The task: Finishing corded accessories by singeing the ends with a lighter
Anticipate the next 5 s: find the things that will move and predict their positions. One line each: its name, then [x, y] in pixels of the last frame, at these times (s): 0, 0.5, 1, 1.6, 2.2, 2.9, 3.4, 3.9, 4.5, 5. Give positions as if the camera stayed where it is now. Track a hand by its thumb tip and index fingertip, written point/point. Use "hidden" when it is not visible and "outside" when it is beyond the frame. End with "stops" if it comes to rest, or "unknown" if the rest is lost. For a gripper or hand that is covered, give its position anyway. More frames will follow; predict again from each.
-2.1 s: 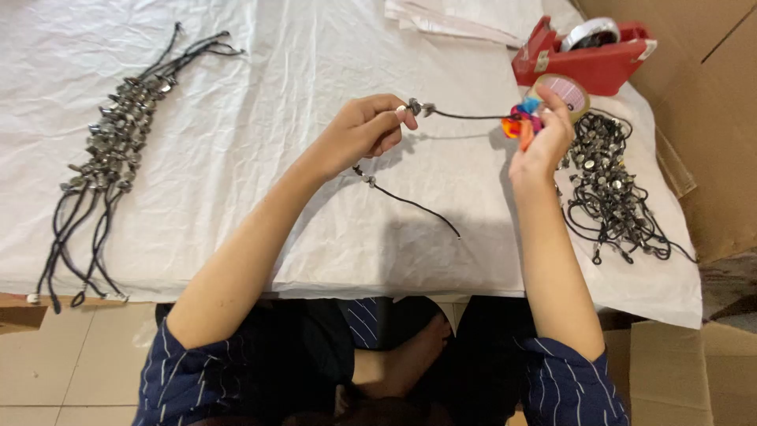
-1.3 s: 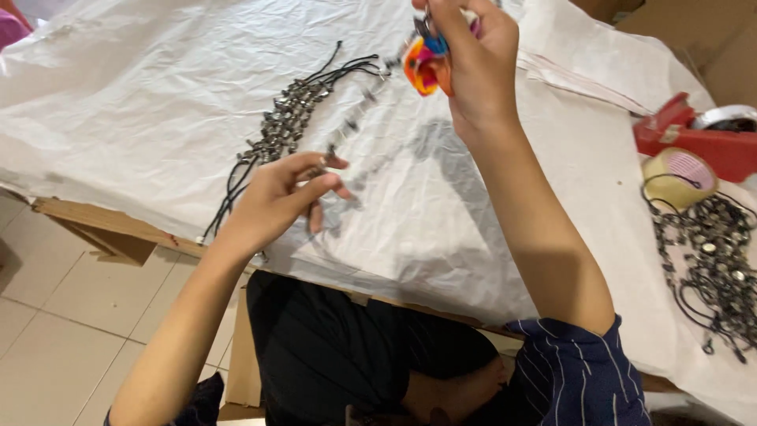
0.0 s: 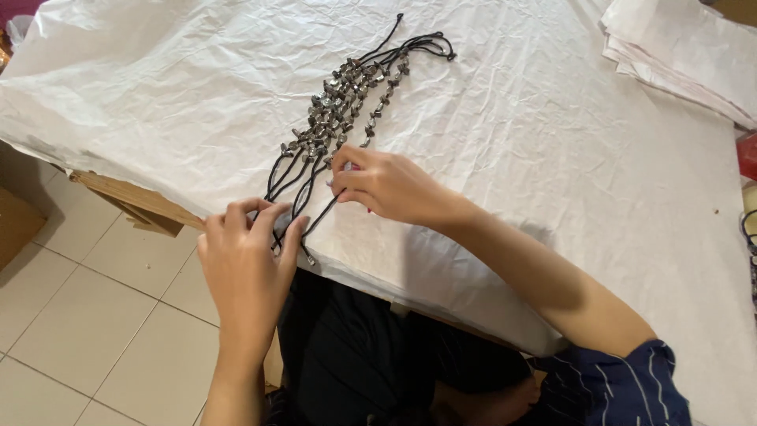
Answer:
multicolored cloth: [356, 169] [374, 193] [357, 179] hidden hidden hidden outside outside [741, 324] [739, 323]
black cord with metallic beads: [381, 106] [391, 103] [391, 105] [394, 109] [403, 115] hidden hidden hidden hidden hidden
bundle of aligned beaded cords: [332, 112] [338, 110] [342, 110] [344, 114] [359, 116] [339, 112] [351, 113] stops
left hand: [300, 219]/[285, 204] [302, 217]/[297, 212] [293, 197]/[282, 192] [292, 197]/[292, 188] [332, 199]/[310, 175] [359, 109]/[355, 77] [618, 226]/[626, 217] [735, 303]/[737, 300] outside outside
right hand: [335, 195]/[340, 193] [343, 199]/[346, 192] [340, 199]/[334, 198] [342, 194]/[340, 201] [371, 196]/[344, 202] [636, 290]/[627, 289] outside outside outside outside

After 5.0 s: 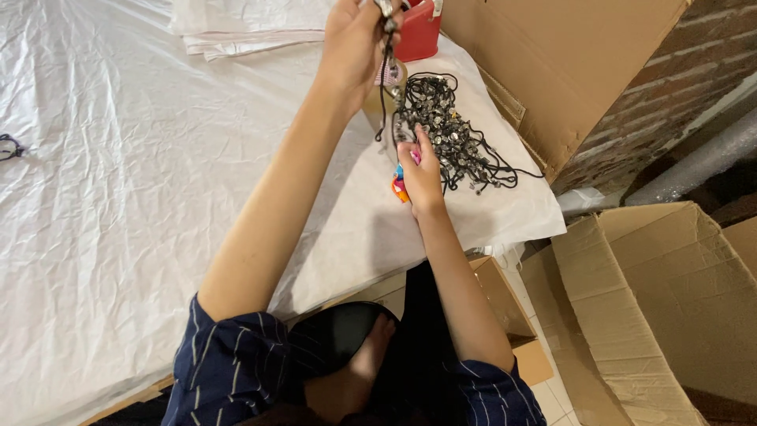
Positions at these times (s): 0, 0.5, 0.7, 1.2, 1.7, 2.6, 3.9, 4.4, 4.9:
multicolored cloth: [403, 179] [408, 172] [419, 160] [247, 169] [228, 178] [213, 160] [208, 180] [295, 104] [200, 173]
black cord with metallic beads: [387, 14] [290, 46] [219, 86] [167, 190] [100, 199] [132, 215] [103, 206] [34, 195] [129, 202]
left hand: outside/[387, 0] outside [227, 33]/[245, 34] [180, 165]/[185, 149] [174, 181]/[168, 167] [193, 196]/[183, 179] [182, 188]/[180, 178] [112, 169]/[99, 165] [196, 197]/[182, 167]
right hand: [402, 144]/[417, 126] [395, 163]/[413, 125] [407, 168]/[430, 117] [224, 192]/[222, 119] [198, 203]/[177, 154] [212, 157]/[205, 133] [194, 194]/[218, 190] [285, 106]/[289, 114] [181, 190]/[198, 184]

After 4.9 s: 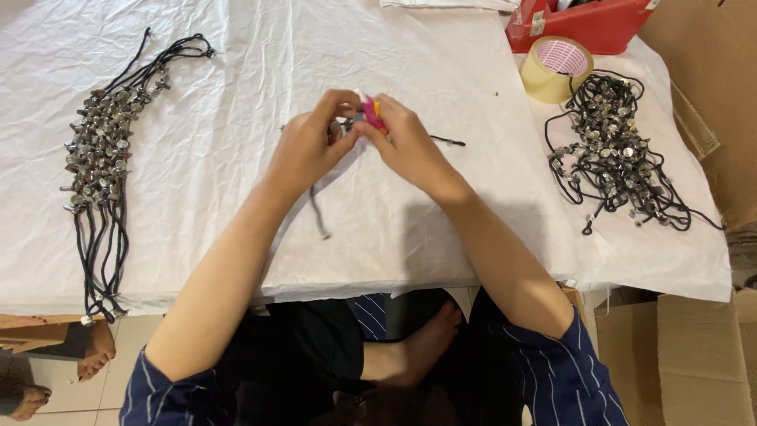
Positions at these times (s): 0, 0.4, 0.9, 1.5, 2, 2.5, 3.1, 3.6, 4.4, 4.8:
multicolored cloth: [371, 114] [379, 115] [382, 118] [369, 121] [378, 125] [394, 96] [378, 122] [369, 125] [384, 128] [395, 110]
left hand: [357, 137]/[358, 103] [356, 126]/[355, 109] [361, 121]/[363, 109] [356, 123]/[355, 110] [356, 130]/[358, 119] [358, 124]/[364, 117] [365, 130]/[359, 121] [354, 131]/[354, 124] [362, 124]/[363, 122] [358, 115]/[355, 119]
right hand: [350, 126]/[364, 125] [374, 121]/[380, 125] [368, 125]/[379, 128] [359, 114]/[354, 112] [361, 124]/[370, 135] [394, 87]/[378, 93] [363, 112]/[380, 137] [358, 117]/[368, 124] [366, 98]/[375, 132] [387, 85]/[389, 108]

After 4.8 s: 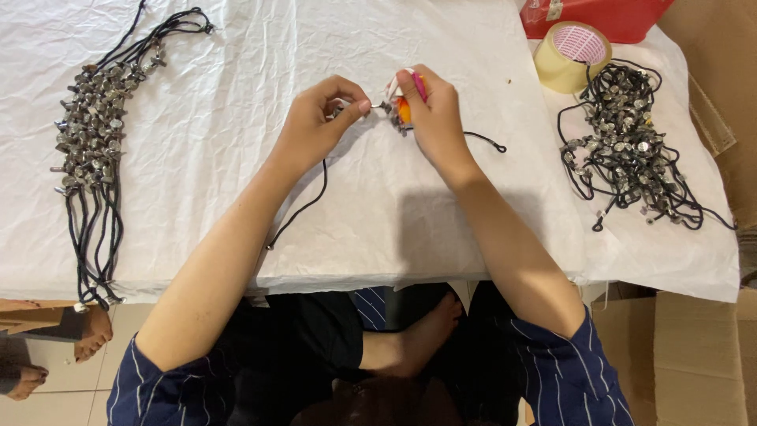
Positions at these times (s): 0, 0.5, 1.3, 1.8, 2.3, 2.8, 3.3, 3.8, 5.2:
multicolored cloth: [407, 97] [418, 73] [383, 106] [380, 111] [406, 86] [381, 111] [389, 100] [385, 109] [397, 106]
black cord with metallic beads: [355, 109] [355, 105] [353, 106] [355, 97] [377, 98] [360, 107] [372, 103] [366, 106] [385, 113]
left hand: [368, 101]/[365, 105] [366, 101]/[365, 103] [369, 105]/[363, 98] [359, 98]/[358, 95] [375, 109]/[380, 102] [361, 108]/[365, 105] [369, 113]/[373, 95] [364, 109]/[364, 104] [375, 117]/[369, 109]
right hand: [399, 70]/[400, 95] [420, 87]/[418, 41] [364, 122]/[367, 101] [374, 105]/[369, 104] [400, 66]/[398, 95] [363, 113]/[355, 109] [382, 87]/[390, 117] [368, 106]/[372, 119] [404, 74]/[387, 94]

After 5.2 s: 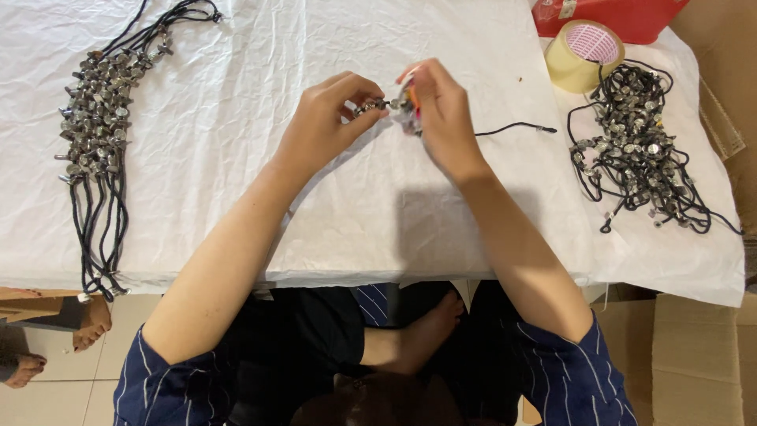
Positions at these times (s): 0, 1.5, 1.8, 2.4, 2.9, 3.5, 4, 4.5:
multicolored cloth: [409, 101] [433, 68] [390, 106] [412, 87] [407, 82] [433, 79] [393, 83] [389, 106]
black cord with metallic beads: [396, 108] [398, 110] [381, 124] [405, 121] [399, 118] [407, 117] [387, 125] [378, 131]
left hand: [386, 112]/[380, 103] [376, 96]/[367, 88] [374, 107]/[377, 93] [372, 102]/[370, 98] [368, 91]/[365, 95] [377, 100]/[375, 103] [372, 97]/[372, 100] [367, 97]/[371, 101]
right hand: [418, 68]/[399, 88] [421, 65]/[408, 68] [377, 113]/[370, 117] [397, 88]/[405, 111] [401, 82]/[383, 84] [425, 59]/[410, 76] [409, 78]/[384, 66] [379, 113]/[367, 103]

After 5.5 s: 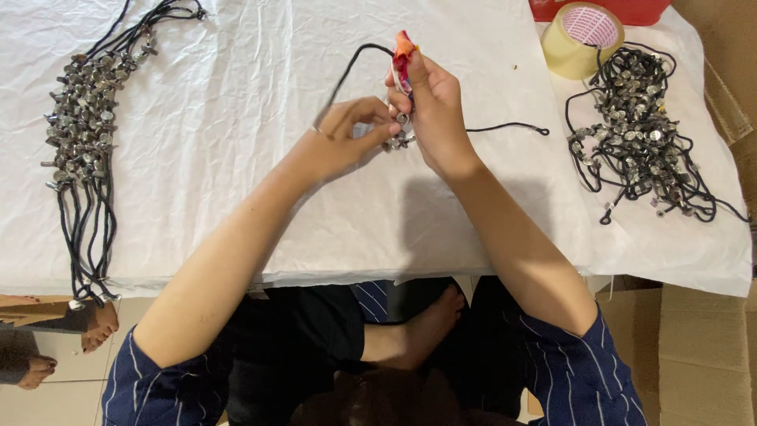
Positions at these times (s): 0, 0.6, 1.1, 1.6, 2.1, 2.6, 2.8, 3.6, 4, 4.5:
multicolored cloth: [403, 64] [404, 61] [430, 51] [435, 42] [379, 97] [387, 89] [412, 65] [380, 90] [398, 72] [456, 40]
black cord with metallic beads: [399, 130] [346, 94] [329, 104] [312, 108] [318, 105] [318, 93] [316, 95] [318, 99] [296, 75] [266, 71]
left hand: [400, 129]/[400, 126] [372, 97]/[375, 77] [340, 61]/[348, 70] [333, 57]/[327, 78] [359, 80]/[343, 87] [351, 69]/[342, 58] [358, 80]/[354, 70] [364, 92]/[359, 83] [329, 52]/[317, 46] [274, 25]/[260, 26]
right hand: [413, 54]/[389, 68] [394, 58]/[386, 53] [429, 38]/[420, 45] [434, 32]/[424, 22] [364, 105]/[353, 67] [377, 82]/[360, 69] [404, 64]/[398, 32] [363, 96]/[366, 99] [383, 76]/[392, 78] [446, 33]/[447, 34]

